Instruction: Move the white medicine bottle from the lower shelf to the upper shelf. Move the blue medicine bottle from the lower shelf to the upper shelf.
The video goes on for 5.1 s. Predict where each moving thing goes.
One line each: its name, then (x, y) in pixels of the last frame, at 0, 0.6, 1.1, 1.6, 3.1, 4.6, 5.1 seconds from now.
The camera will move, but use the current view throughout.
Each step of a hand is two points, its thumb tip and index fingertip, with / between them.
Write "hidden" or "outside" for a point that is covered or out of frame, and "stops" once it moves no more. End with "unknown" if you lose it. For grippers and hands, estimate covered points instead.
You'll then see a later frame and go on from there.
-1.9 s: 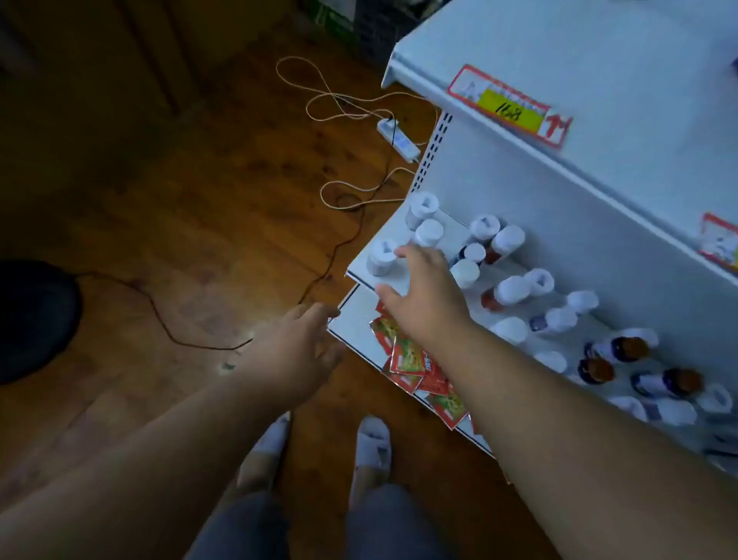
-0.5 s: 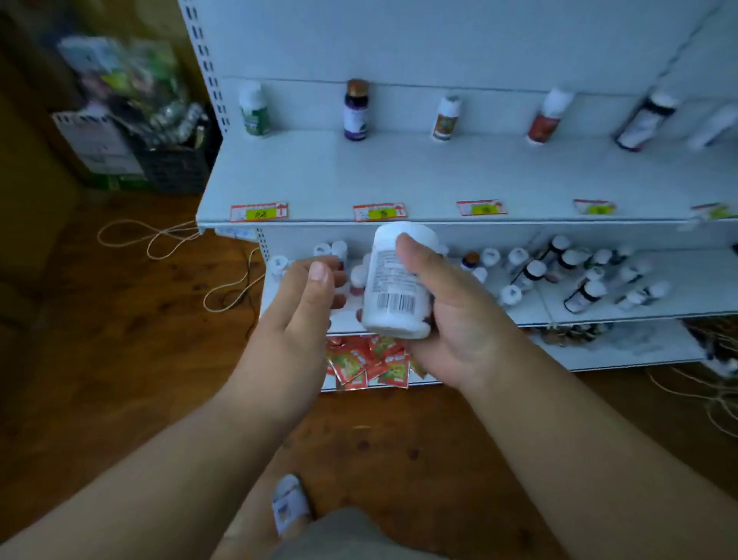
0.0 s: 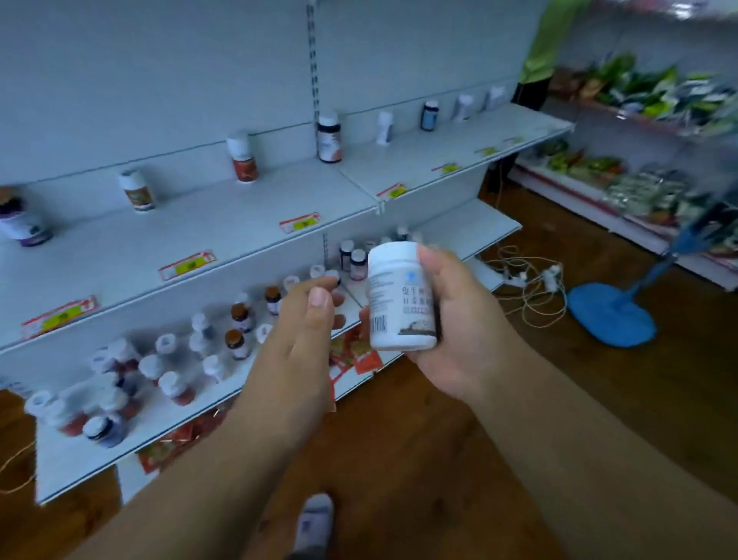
white medicine bottle: (400, 296) (645, 188) (717, 136) (650, 86) (526, 98) hidden hidden
left hand: (312, 284)/(349, 280) (632, 146)/(624, 158) (730, 109)/(698, 115) (658, 63)/(631, 70) (561, 89)/(548, 68) (530, 215)/(501, 211) (407, 313)/(370, 317)
right hand: (408, 251)/(373, 258) (677, 141)/(641, 153) outside/(734, 98) (677, 53)/(665, 56) (550, 83)/(545, 76) (536, 148)/(519, 136) (373, 270)/(348, 261)

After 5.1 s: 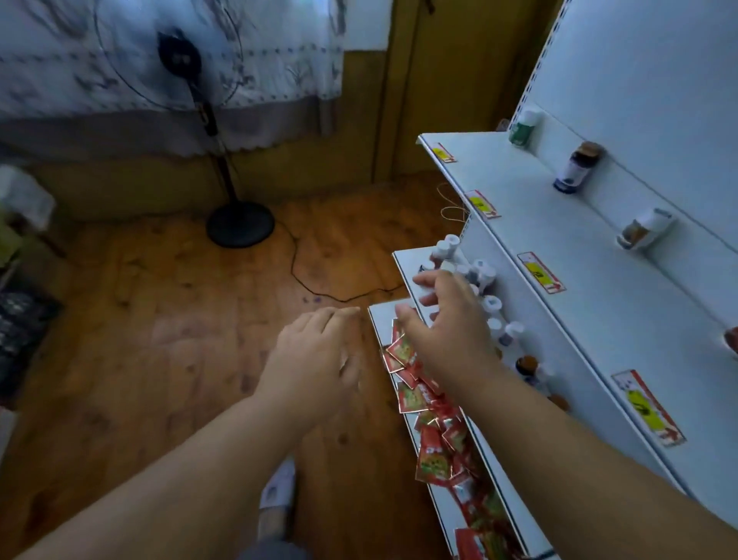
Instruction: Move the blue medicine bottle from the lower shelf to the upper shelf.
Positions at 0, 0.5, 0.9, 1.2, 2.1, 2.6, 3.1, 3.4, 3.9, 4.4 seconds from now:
blue-label medicine bottle: (426, 273) (426, 273) (426, 273) (429, 276) (373, 262) (400, 279) (514, 558) outside hidden outside
left hand: (356, 352)/(356, 306) (336, 213)/(349, 194) (371, 231)/(380, 220) (374, 250)/(383, 242) (350, 193)/(362, 199) (342, 156)/(372, 186) (381, 334)/(473, 386) outside unknown
right hand: (400, 302)/(411, 276) (367, 220)/(388, 208) (399, 239)/(416, 230) (400, 250)/(416, 245) (365, 204)/(369, 210) (382, 190)/(381, 185) (483, 406)/(525, 425) outside unknown

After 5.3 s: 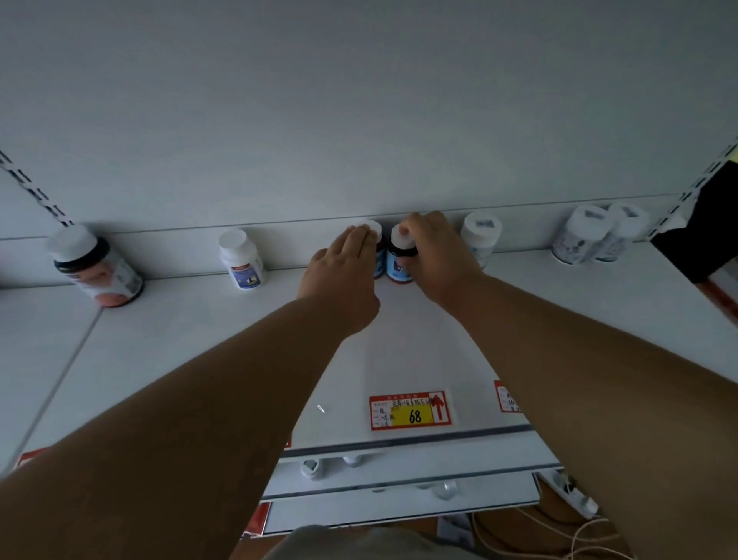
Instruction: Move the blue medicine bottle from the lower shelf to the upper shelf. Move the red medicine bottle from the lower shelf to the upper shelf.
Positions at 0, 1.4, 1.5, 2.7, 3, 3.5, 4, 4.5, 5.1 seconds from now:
blue-label medicine bottle: (400, 254) hidden hidden hidden hidden hidden hidden hidden (84, 339)
left hand: (372, 287)/(371, 220) outside unknown

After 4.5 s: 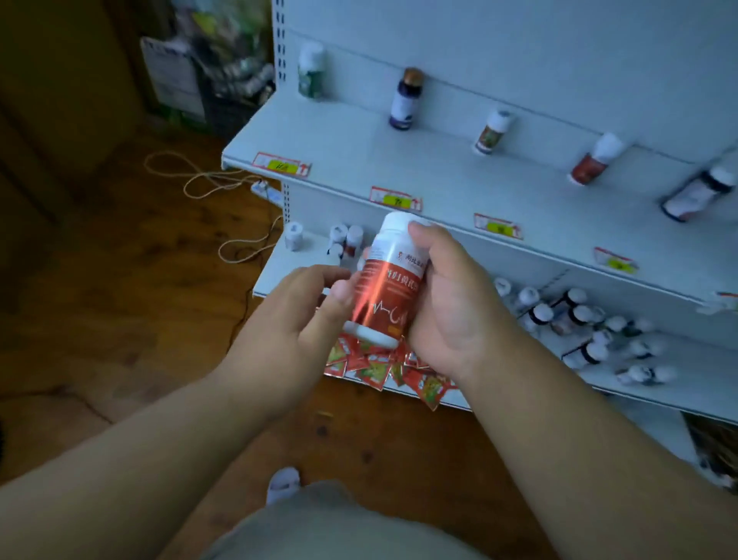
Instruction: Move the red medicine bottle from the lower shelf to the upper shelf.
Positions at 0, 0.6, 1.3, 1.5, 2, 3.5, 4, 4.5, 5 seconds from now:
red-label medicine bottle: (389, 281) outside (713, 234) (684, 217) (637, 173) (671, 180) stops
red-label medicine bottle: (359, 238) (359, 238) (359, 238) (359, 238) (359, 238) (359, 238) (359, 238) (359, 251) (339, 260)
left hand: (344, 284)/(354, 270) outside outside/(734, 226) outside/(724, 191) (702, 171)/(721, 128) (454, 248)/(456, 191) (338, 249)/(328, 204) (345, 261)/(338, 230) (333, 262)/(316, 235)
right hand: (393, 224)/(378, 228) outside outside outside (704, 162)/(722, 141) (498, 203)/(506, 189) (351, 234)/(361, 203) (350, 253)/(359, 226) (336, 241)/(345, 233)

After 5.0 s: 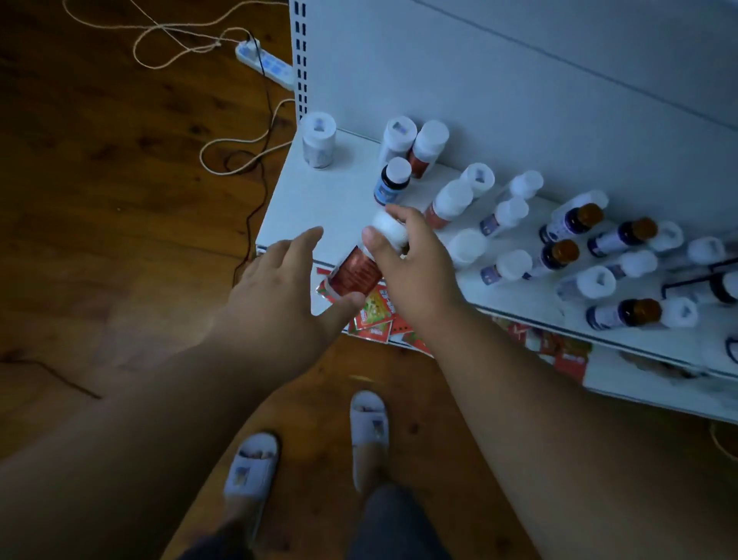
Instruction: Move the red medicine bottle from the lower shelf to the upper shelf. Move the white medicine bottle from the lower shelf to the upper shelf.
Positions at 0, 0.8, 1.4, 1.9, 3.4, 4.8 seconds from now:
red-label medicine bottle: (367, 256) outside outside outside outside outside

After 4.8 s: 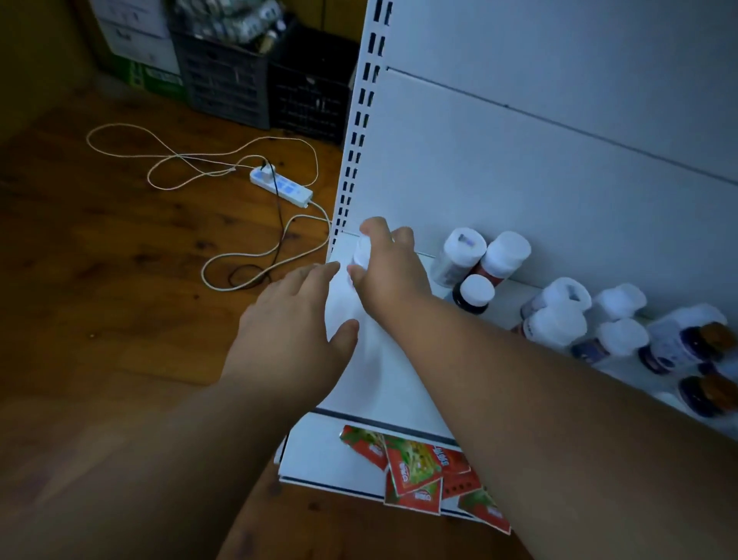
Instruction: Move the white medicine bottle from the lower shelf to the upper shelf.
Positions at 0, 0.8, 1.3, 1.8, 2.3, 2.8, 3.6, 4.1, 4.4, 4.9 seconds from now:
white medicine bottle: (362, 252) outside hidden hidden hidden hidden hidden outside outside outside

